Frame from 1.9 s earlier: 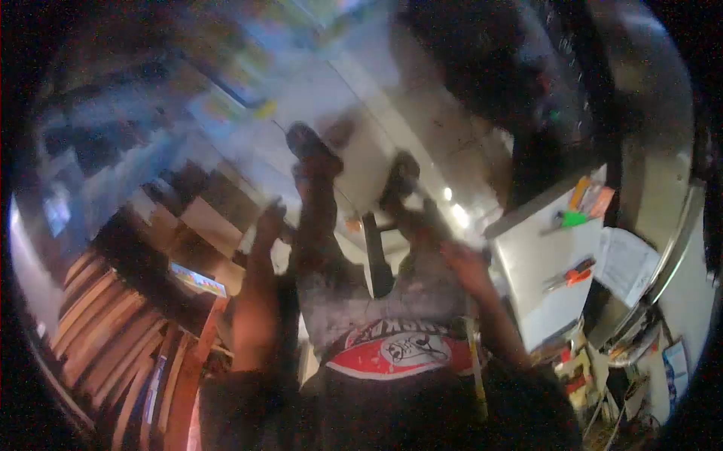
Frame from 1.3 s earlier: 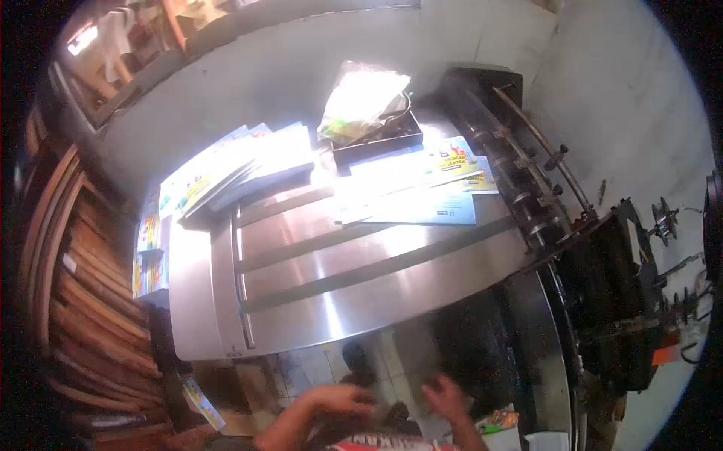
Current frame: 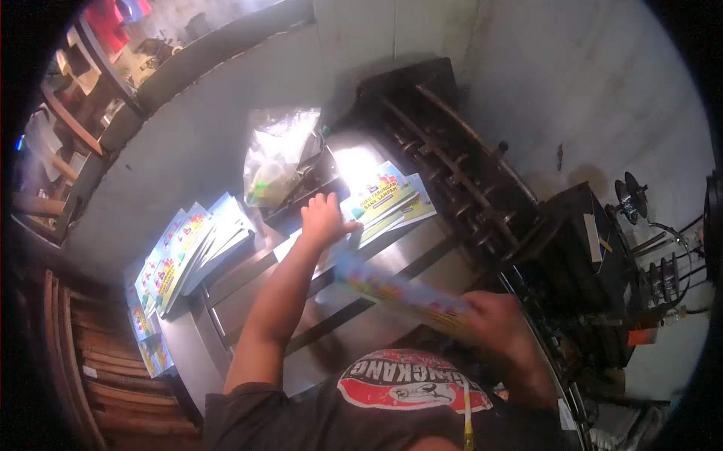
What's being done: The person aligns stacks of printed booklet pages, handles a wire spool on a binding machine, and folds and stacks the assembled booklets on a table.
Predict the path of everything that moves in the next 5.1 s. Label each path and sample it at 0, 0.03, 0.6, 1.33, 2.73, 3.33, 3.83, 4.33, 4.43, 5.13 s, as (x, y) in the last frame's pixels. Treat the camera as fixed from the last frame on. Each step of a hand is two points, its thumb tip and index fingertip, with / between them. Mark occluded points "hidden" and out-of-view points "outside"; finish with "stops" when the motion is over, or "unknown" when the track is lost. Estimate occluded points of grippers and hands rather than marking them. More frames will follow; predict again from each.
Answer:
stack of blue illustrated booklets: (359, 214) (359, 216) (359, 219) (346, 313) (314, 323) (315, 317) (326, 318) stops
blue illustrated booklet: (404, 297) (417, 298) (470, 248) hidden hidden hidden hidden hidden hidden hidden
left hand: (358, 226)/(333, 208) (358, 229)/(331, 207) (344, 226)/(331, 214) (338, 335)/(341, 313) (323, 342)/(293, 304) (315, 339)/(298, 308) (308, 336)/(299, 304) (305, 333)/(299, 304) (308, 332)/(302, 306) (296, 325)/(288, 313)
right hand: (464, 310)/(462, 301) (475, 312)/(473, 302) (500, 302)/(503, 291) (415, 296)/(433, 261) (354, 341)/(336, 317) (341, 331)/(335, 316) (348, 311)/(349, 308) (342, 309)/(341, 303) stops

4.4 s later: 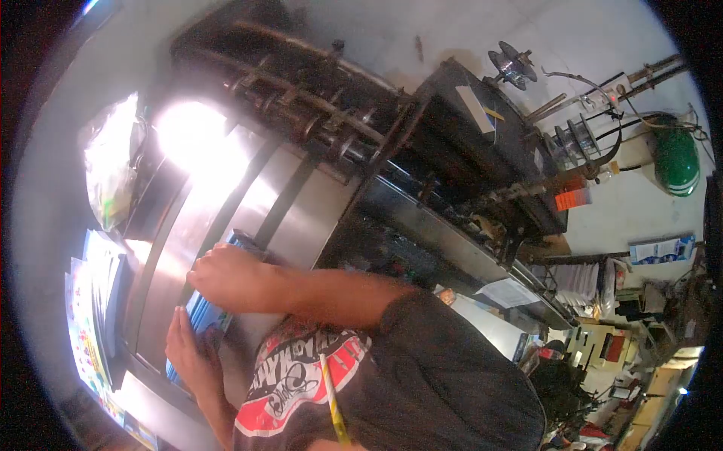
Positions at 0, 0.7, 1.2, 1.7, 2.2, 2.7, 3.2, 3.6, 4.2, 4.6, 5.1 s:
stack of blue illustrated booklets: (204, 311) (222, 309) (218, 317) (189, 315) (184, 314) (188, 318) (179, 303) (171, 302) (188, 276) (145, 297) (188, 304)
left hand: (204, 332)/(180, 309) (194, 329)/(180, 321) (204, 329)/(191, 322) (199, 335)/(191, 328) (196, 332)/(184, 328) (190, 338)/(185, 332) (189, 323)/(172, 309) (194, 325)/(166, 301) (193, 321)/(170, 296) (146, 341)/(140, 332) (175, 328)/(156, 307)
right hand: (214, 288)/(211, 282) (212, 288)/(211, 281) (215, 289)/(213, 284) (209, 282)/(201, 283) (207, 291)/(208, 293) (219, 294)/(215, 299) (174, 223)/(156, 211) (204, 302)/(187, 295) (186, 294)/(182, 289) (215, 328)/(196, 321) (439, 242)/(443, 229)

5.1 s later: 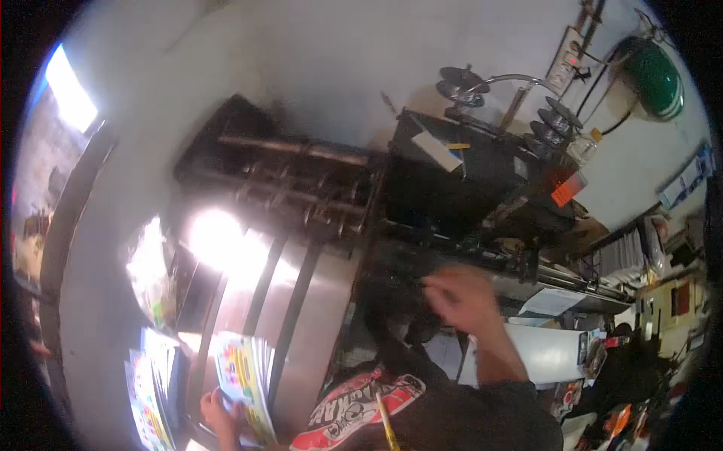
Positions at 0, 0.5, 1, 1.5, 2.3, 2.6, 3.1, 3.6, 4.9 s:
stack of blue illustrated booklets: (244, 386) (308, 323) hidden hidden hidden hidden hidden hidden hidden
black wire spool: (462, 87) (462, 87) (464, 85) (474, 76) stops
left hand: (236, 407)/(216, 392) (363, 101)/(361, 108) (442, 91)/(445, 109) (445, 80)/(456, 104) (446, 89)/(448, 104) (437, 82)/(441, 93) (436, 78)/(440, 84) (436, 75)/(433, 74) (446, 107)/(445, 117)
right hand: (433, 293)/(433, 280) (537, 146)/(530, 139) (506, 122)/(499, 118) (488, 106)/(481, 107) (484, 97)/(472, 108) (486, 94)/(478, 108) (488, 86)/(486, 104) (489, 81)/(493, 96) (488, 81)/(480, 96)

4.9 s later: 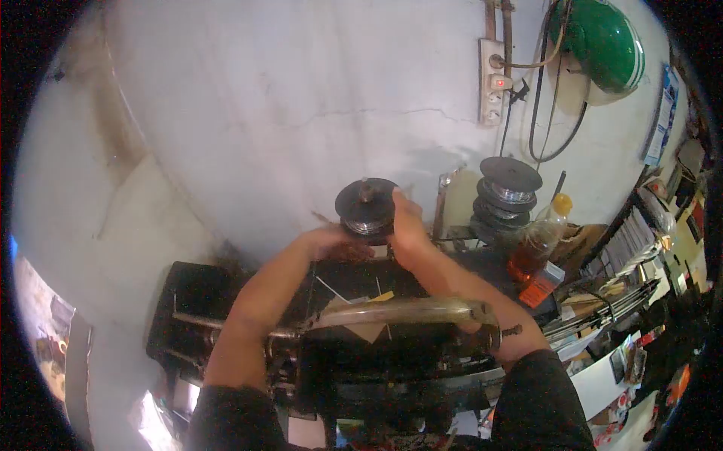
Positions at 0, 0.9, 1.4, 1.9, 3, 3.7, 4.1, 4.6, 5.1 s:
left hand: (363, 237)/(369, 243) (331, 202)/(338, 197) (323, 216)/(329, 216) (351, 230)/(361, 233) (329, 206)/(337, 201) (324, 220)/(330, 216) (308, 242)/(314, 236) (302, 256)/(307, 249) (310, 256)/(314, 246)
right hand: (396, 190)/(399, 202) (389, 193)/(392, 200) (390, 197)/(386, 203) (391, 196)/(389, 203) (387, 198)/(386, 198) (388, 195)/(384, 195) (388, 196)/(389, 195) (387, 204)/(392, 201) (385, 203)/(404, 205)

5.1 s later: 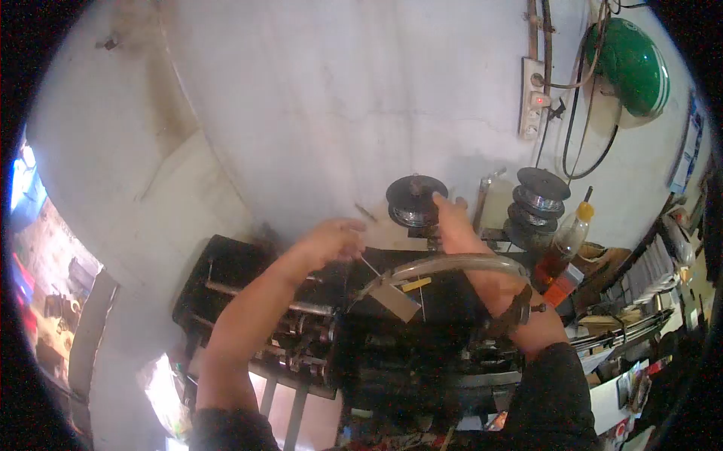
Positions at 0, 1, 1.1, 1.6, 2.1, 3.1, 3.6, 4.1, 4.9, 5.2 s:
left hand: (360, 236)/(363, 229) (379, 209)/(381, 215) (375, 203)/(378, 213) (362, 199)/(361, 207) (323, 204)/(327, 204) outside outside outside outside outside
right hand: (432, 197)/(447, 202) (427, 200)/(453, 195) (427, 199)/(453, 195) (430, 193)/(454, 194) (475, 217)/(467, 203) outside (260, 438)/(250, 432) (255, 437)/(249, 432) outside outside/(274, 441)

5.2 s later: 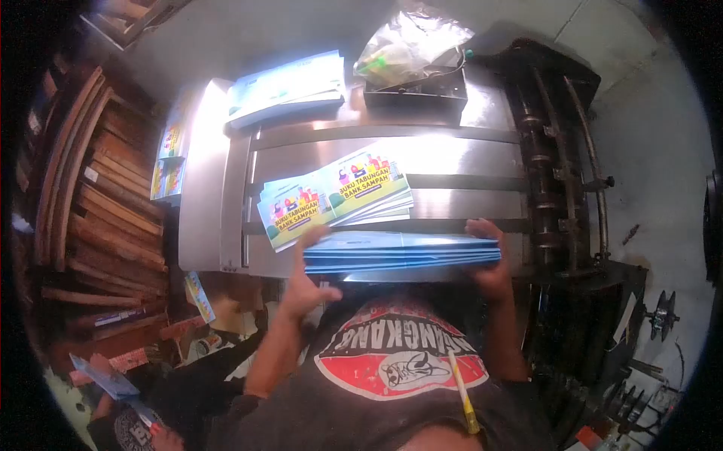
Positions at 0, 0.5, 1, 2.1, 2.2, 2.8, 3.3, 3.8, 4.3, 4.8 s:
stack of blue illustrated booklets: (401, 251) (418, 248) (403, 255) (416, 250) (415, 249) (408, 248) (413, 252) (414, 244) (409, 250) (420, 260)
blue illustrated booklet: hidden hidden hidden hidden hidden hidden hidden hidden (424, 227) (431, 172)
left hand: (342, 293)/(317, 228) (386, 282)/(394, 215) (386, 276)/(407, 234) (390, 273)/(405, 243) (388, 273)/(400, 244) (390, 271)/(396, 243) (389, 274)/(394, 247) (392, 275)/(395, 233) (366, 271)/(373, 195) (370, 267)/(380, 216)
right hand: (462, 261)/(479, 229) (466, 271)/(501, 227) (447, 263)/(447, 251) (467, 226)/(469, 208) (463, 230)/(462, 216) (446, 241)/(442, 236) (449, 229)/(453, 223) (442, 258)/(444, 229) (496, 248)/(499, 245) (561, 204)/(564, 199)

